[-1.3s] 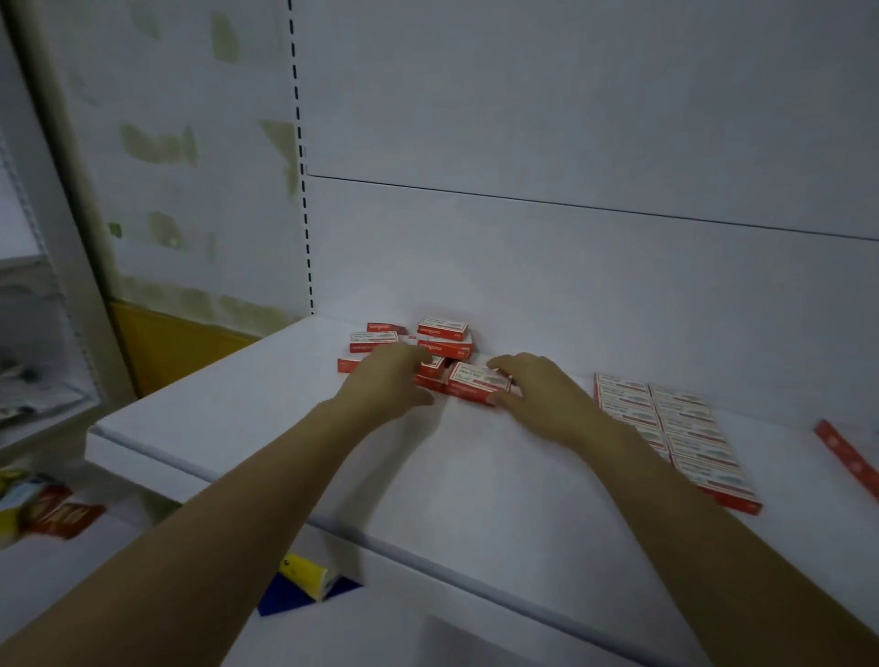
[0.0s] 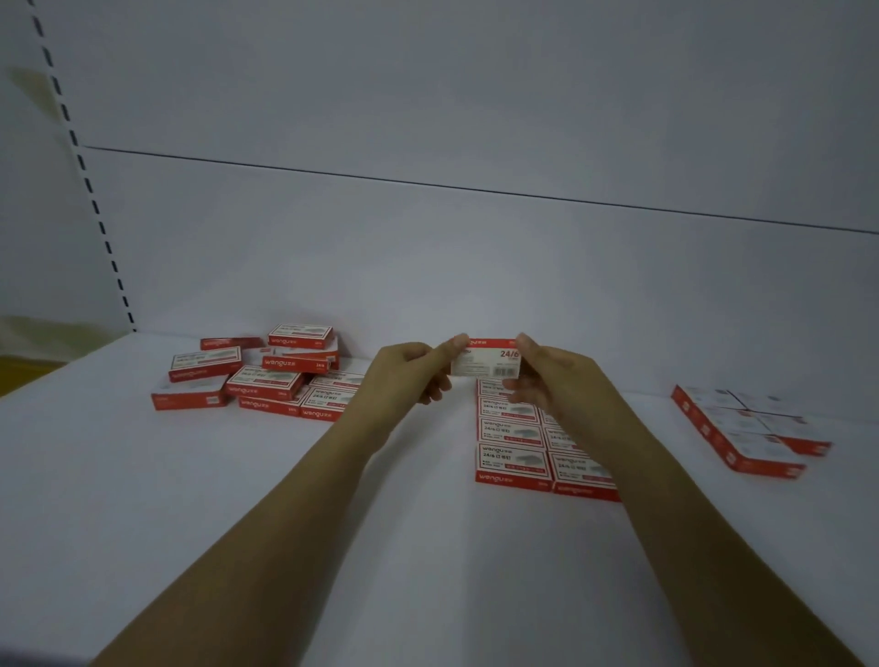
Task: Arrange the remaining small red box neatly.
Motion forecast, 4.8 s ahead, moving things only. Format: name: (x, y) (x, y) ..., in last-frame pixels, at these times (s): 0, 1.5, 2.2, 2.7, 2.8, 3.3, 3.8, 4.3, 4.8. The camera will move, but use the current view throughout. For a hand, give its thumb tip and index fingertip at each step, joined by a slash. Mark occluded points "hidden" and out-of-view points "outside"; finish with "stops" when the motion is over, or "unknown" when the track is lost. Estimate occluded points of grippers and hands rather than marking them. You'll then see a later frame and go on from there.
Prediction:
small red and white staple box: (485, 358) (493, 373) (494, 367) (490, 366) (490, 365) (503, 362) (507, 367) (507, 363) (497, 370)
left hand: (459, 336)/(457, 373) (484, 382)/(468, 348) (482, 378)/(462, 350) (477, 379)/(463, 346) (476, 377)/(463, 343) (480, 371)/(476, 327) (450, 379)/(458, 399) (486, 380)/(483, 377) (411, 365)/(416, 355)
right hand: (515, 338)/(497, 360) (500, 391)/(509, 356) (505, 376)/(512, 353) (505, 379)/(509, 339) (505, 380)/(508, 334) (514, 374)/(514, 337) (515, 381)/(516, 360) (515, 367)/(513, 355) (476, 363)/(473, 341)

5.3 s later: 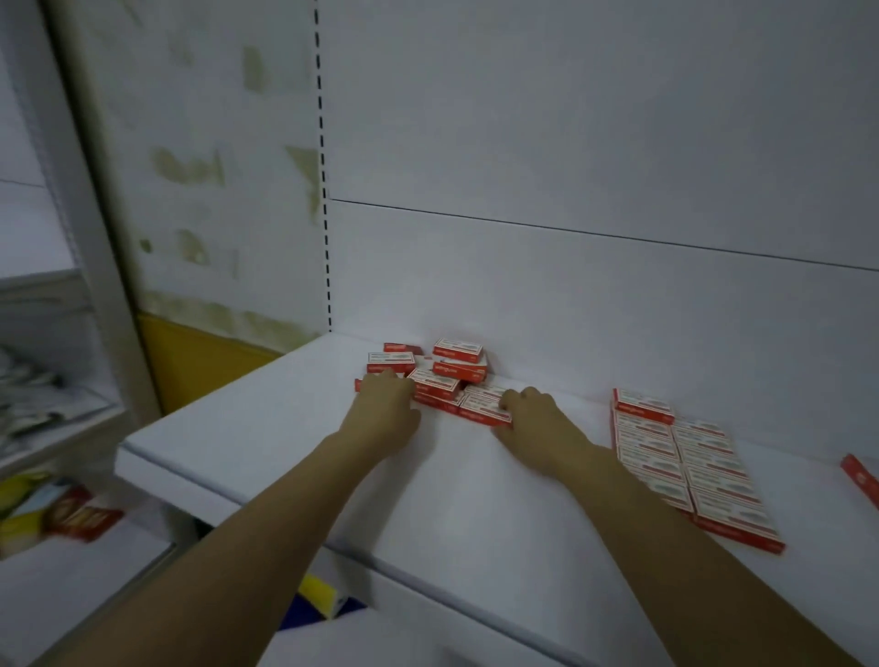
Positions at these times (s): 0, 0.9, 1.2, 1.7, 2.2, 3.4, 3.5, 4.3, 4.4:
small red and white staple box: (485, 406) (624, 395) (646, 396) (650, 392) (648, 410) (654, 390) (653, 391) (662, 400) (661, 401)
left hand: (412, 403)/(419, 388) (600, 407)/(608, 383) (630, 401)/(641, 379) (629, 391)/(630, 380) (628, 375)/(615, 421) (639, 412)/(640, 377) (635, 405)/(635, 368) (646, 412)/(638, 379) (647, 412)/(639, 379)
right hand: (493, 420)/(501, 400) (643, 404)/(640, 377) (662, 401)/(668, 376) (672, 394)/(678, 374) (674, 387)/(662, 415) (652, 400)/(665, 352) (662, 406)/(672, 365) (664, 411)/(680, 388) (665, 412)/(679, 387)

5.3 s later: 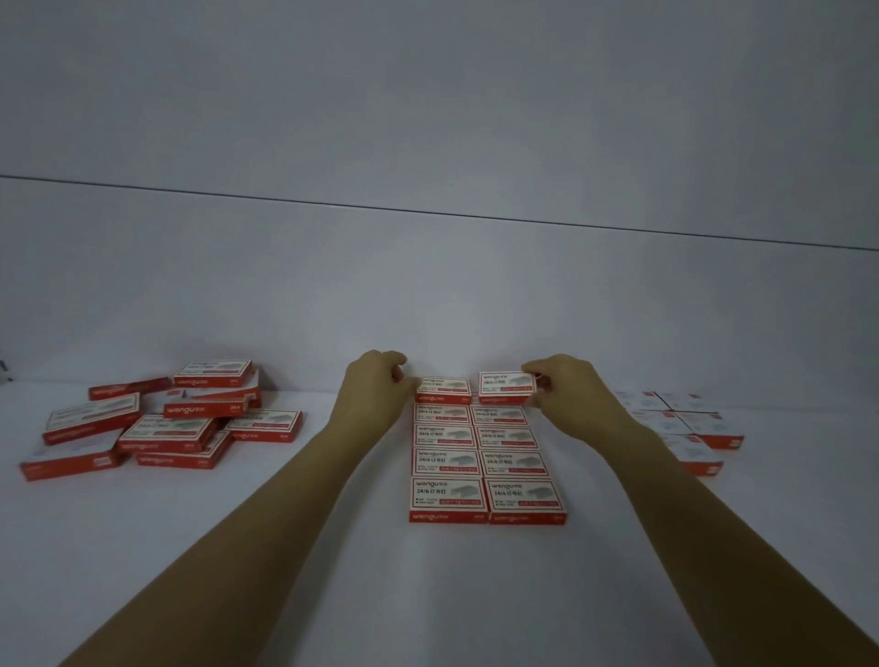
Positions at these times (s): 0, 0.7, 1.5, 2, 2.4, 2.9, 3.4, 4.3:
small red and white staple box: (264, 424) (264, 424) (264, 424) (263, 425) (262, 426) (316, 404) (448, 412) (459, 402)
left hand: (418, 374)/(407, 364) (426, 391)/(428, 388) (429, 389)/(422, 398) (304, 401)/(286, 394) (94, 456)/(106, 436) (190, 424)/(184, 420) (436, 422)/(433, 386) (434, 370)/(441, 402)
right hand: (518, 393)/(522, 396) (517, 395)/(509, 381) (503, 388)/(504, 384) (376, 398)/(378, 377) (260, 433)/(274, 407) (318, 413)/(325, 383) (453, 427)/(448, 389) (481, 382)/(464, 406)

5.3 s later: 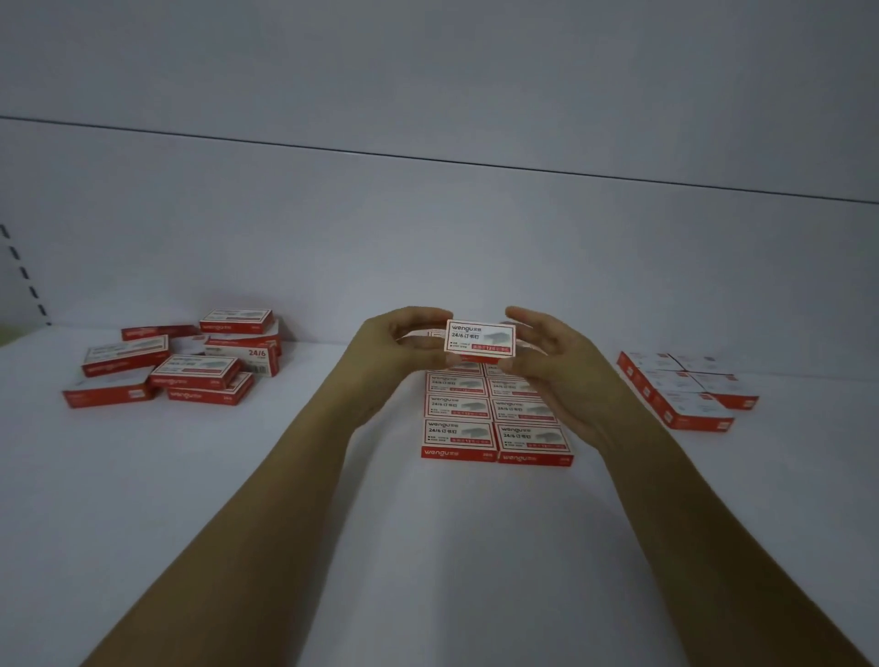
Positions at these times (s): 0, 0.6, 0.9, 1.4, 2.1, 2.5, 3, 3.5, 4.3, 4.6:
small red and white staple box: (479, 340) (473, 352) (474, 345) (486, 351) (478, 340) (471, 372) (459, 361) (455, 359) (460, 365) (460, 365)
left hand: (457, 357)/(453, 320) (470, 369)/(476, 333) (464, 364)/(463, 326) (491, 368)/(489, 322) (466, 353)/(459, 314) (440, 372)/(422, 333) (447, 368)/(438, 361) (442, 363)/(443, 367) (99, 384)/(106, 368) (31, 411)/(27, 385)
right hand: (497, 365)/(500, 314) (457, 374)/(469, 323) (479, 361)/(492, 320) (499, 371)/(499, 330) (494, 355)/(502, 307) (484, 381)/(480, 340) (476, 362)/(474, 344) (473, 358)/(471, 352) (209, 372)/(210, 351) (189, 382)/(203, 345)

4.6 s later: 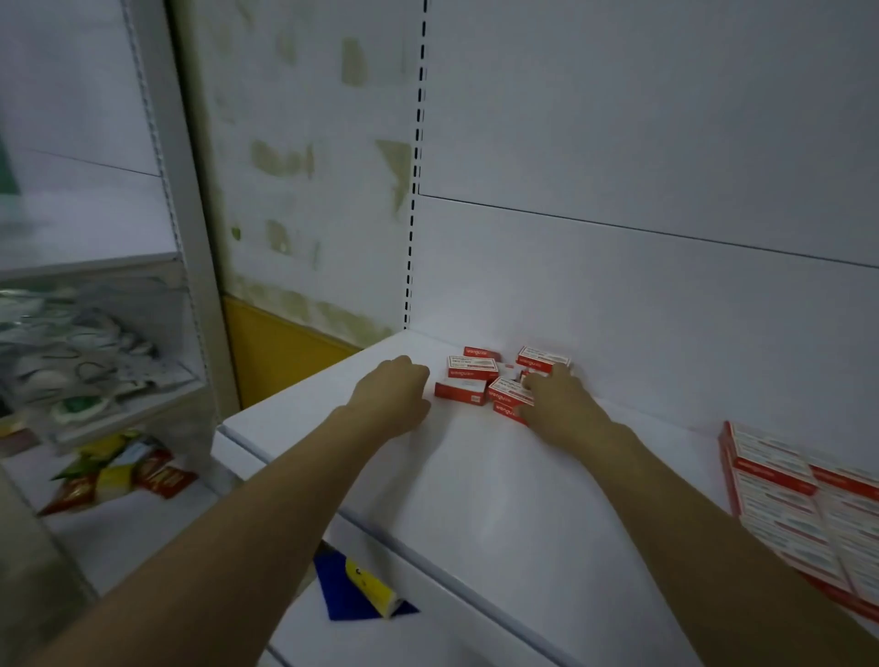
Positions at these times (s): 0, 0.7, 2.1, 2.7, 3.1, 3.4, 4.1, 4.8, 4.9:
small red and white staple box: (512, 391) (667, 421) (847, 459) (853, 458) (852, 459) (851, 451) outside (858, 445) (857, 451)
left hand: (427, 393)/(422, 373) (633, 442)/(624, 389) (819, 425)/(772, 463) (812, 443)/(780, 471) (800, 495)/(815, 472) (799, 478)/(794, 445) (833, 455)/(840, 423) (786, 443)/(787, 398) (786, 451)/(785, 402)
right hand: (514, 403)/(521, 375) (676, 437)/(670, 395) outside/(835, 462) outside/(847, 448) (821, 460)/(833, 414) (843, 458)/(854, 417) (867, 455)/outside (841, 461)/(850, 412) (843, 466)/(846, 417)

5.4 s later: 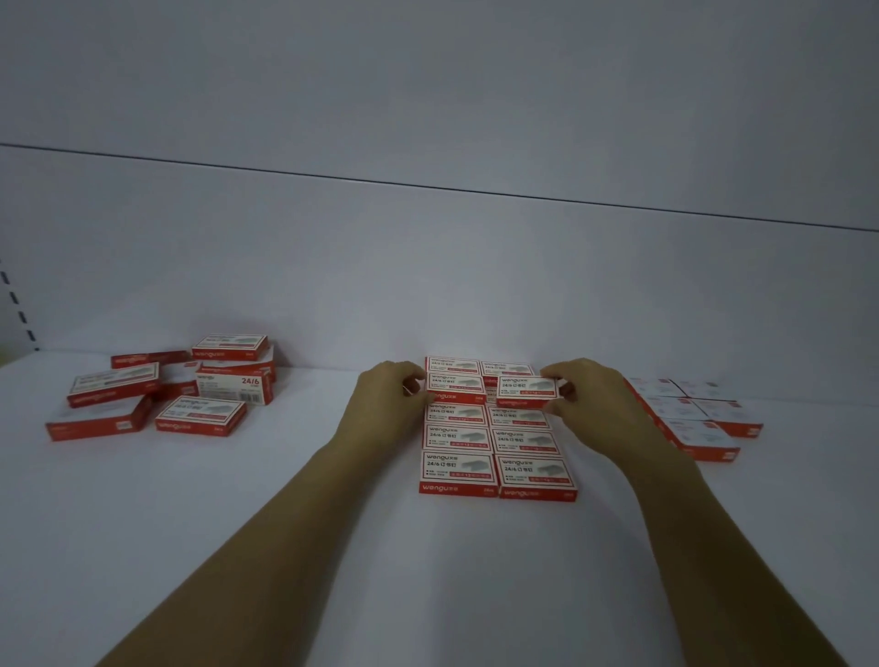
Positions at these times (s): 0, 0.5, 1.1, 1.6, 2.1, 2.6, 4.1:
small red and white staple box: (526, 389) (514, 390) (487, 398) (487, 398) (487, 398) hidden hidden
small red and white staple box: (200, 415) (200, 415) (200, 415) (196, 414) (279, 400) (447, 364) (467, 366)
left hand: (437, 386)/(429, 371) (433, 389)/(431, 373) (378, 378)/(378, 358) (45, 409)/(54, 384) (199, 409)/(205, 373) (426, 370)/(423, 337) (447, 390)/(469, 382)
right hand: (535, 396)/(530, 370) (529, 396)/(528, 373) (501, 383)/(497, 353) (195, 424)/(214, 398) (287, 414)/(287, 374) (460, 377)/(458, 338) (471, 359)/(476, 324)

